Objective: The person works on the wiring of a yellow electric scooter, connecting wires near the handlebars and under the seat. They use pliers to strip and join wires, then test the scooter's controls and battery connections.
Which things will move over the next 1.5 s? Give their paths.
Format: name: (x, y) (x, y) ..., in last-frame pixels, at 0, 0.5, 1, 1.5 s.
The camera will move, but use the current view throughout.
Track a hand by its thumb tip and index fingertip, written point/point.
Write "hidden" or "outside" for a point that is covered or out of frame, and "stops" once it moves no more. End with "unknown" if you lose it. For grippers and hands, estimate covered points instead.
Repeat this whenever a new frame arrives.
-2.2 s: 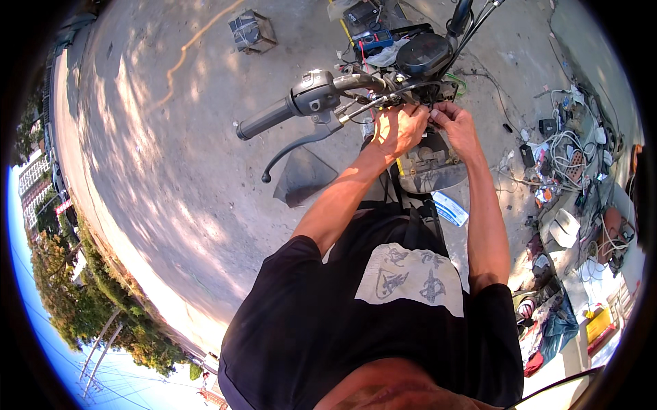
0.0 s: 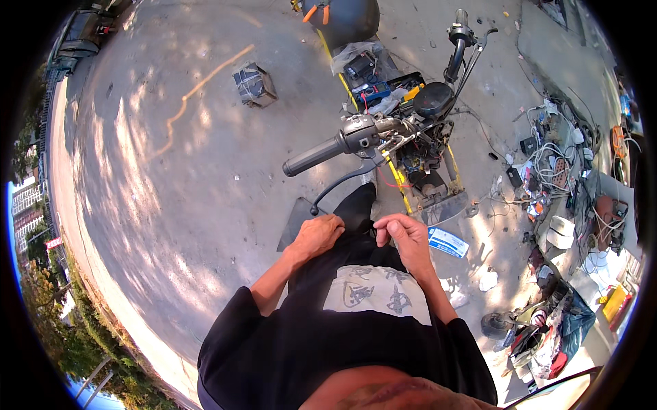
left hand: (342, 230)/(341, 226) (284, 186)/(284, 185) (224, 123)/(226, 121) (251, 88)/(252, 87)
right hand: (391, 220)/(378, 222) (305, 179)/(310, 167) (343, 161)/(343, 155) (341, 162)/(356, 159)

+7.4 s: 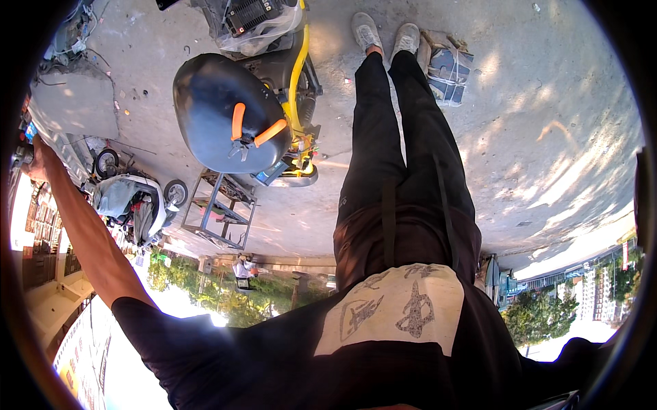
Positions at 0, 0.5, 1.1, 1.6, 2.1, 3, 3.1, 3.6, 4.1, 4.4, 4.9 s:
left hand: (35, 134)/(27, 160) (39, 132)/(30, 158) (53, 119)/(29, 144) (53, 113)/(29, 142) (55, 119)/(32, 142) (63, 121)/(48, 128) (63, 120)/(48, 127) unknown

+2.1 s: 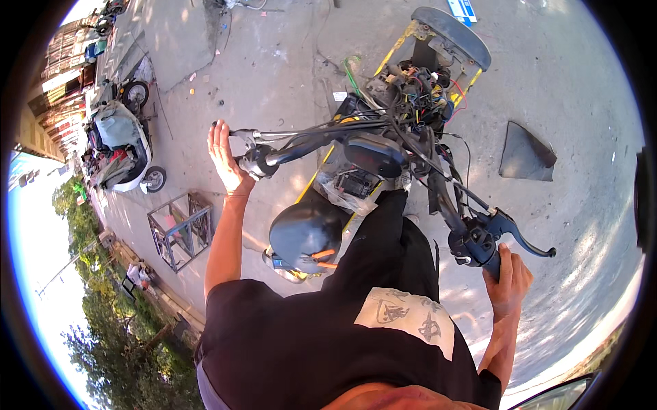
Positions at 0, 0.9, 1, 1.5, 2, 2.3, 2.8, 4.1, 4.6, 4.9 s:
left hand: (255, 148)/(224, 126) (249, 149)/(240, 138) (250, 149)/(240, 137) unknown
right hand: (488, 256)/(504, 239) (495, 242)/(510, 226) (491, 245)/(507, 229) (484, 256)/(501, 238) (485, 257)/(500, 240) (483, 259)/(499, 241) (484, 257)/(500, 241) (493, 241)/(508, 226) (487, 246)/(502, 230) (485, 240)/(500, 225)

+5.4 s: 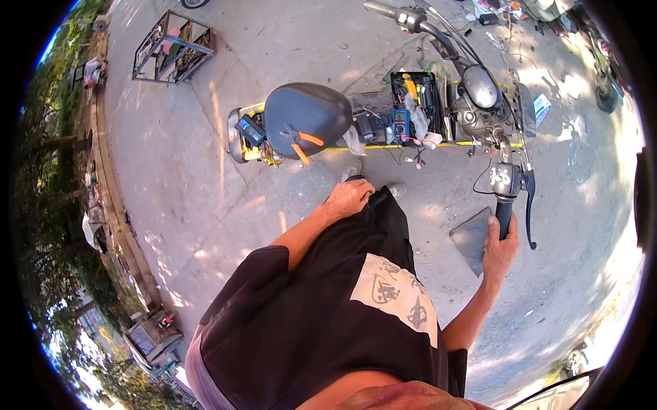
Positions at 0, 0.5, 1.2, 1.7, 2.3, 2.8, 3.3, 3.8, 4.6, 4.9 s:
black scooter handlebar: (485, 94) (497, 90) (520, 88) (517, 88) (518, 90) (537, 97) (549, 104) (558, 108) (568, 115) (582, 108)
left hand: (366, 190)/(369, 187) (308, 225)/(311, 225) (284, 248)/(287, 249) (300, 252)/(304, 254) (298, 238)/(300, 240) (280, 251)/(284, 253) (281, 242)/(281, 240) (285, 231)/(285, 225) (288, 245)/(291, 242) (288, 255)/(293, 252)
right hand: (493, 217)/(501, 209) (521, 211)/(522, 200) (540, 208)/(549, 213) (538, 211)/(546, 215) (535, 212)/(547, 215) (538, 216)/(562, 223) (549, 229)/(552, 236) (550, 239)/(550, 245) (558, 244)/(556, 256) (571, 240)/(571, 255)

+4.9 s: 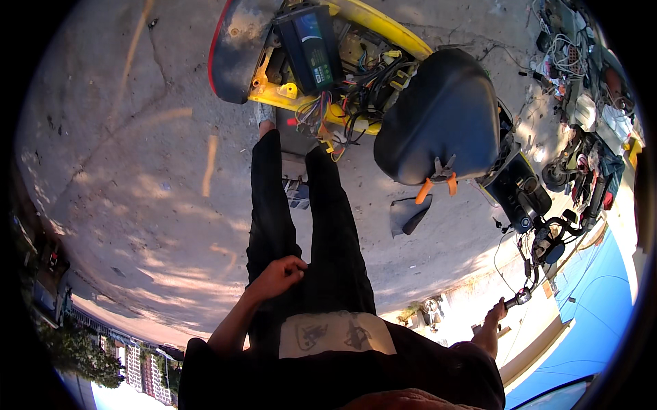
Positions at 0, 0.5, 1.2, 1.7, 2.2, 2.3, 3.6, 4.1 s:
left hand: (298, 274)/(302, 266) (289, 258)/(293, 250) (284, 255)/(290, 246) (285, 255)/(292, 246) (286, 255)/(292, 246) (286, 255)/(292, 246) (283, 236)/(284, 229) (280, 228)/(280, 220)

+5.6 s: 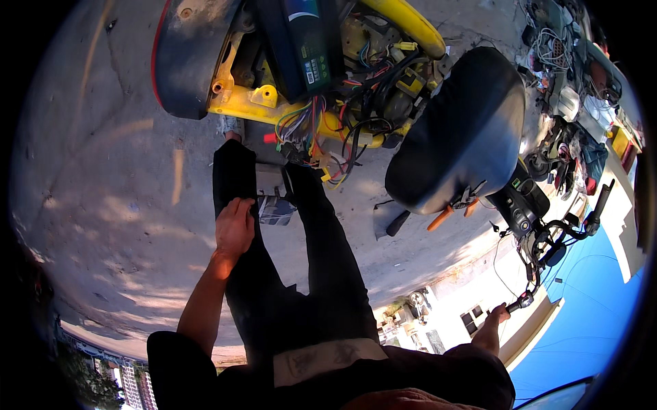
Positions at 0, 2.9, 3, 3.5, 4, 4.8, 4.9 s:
black scooter handlebar: (552, 253) (563, 229) stops
left hand: (247, 215)/(251, 202) (287, 118)/(294, 98) (321, 95)/(329, 74) (368, 49)/(368, 36) (377, 55)/(360, 47) (362, 74)/(368, 65) (328, 153)/(346, 148)
right hand: (506, 301)/(503, 311) (473, 302)/(484, 301) (454, 290)/(464, 288) (363, 203)/(378, 178) (383, 131)/(388, 106) (382, 103)/(388, 98) (385, 106)/(391, 101)

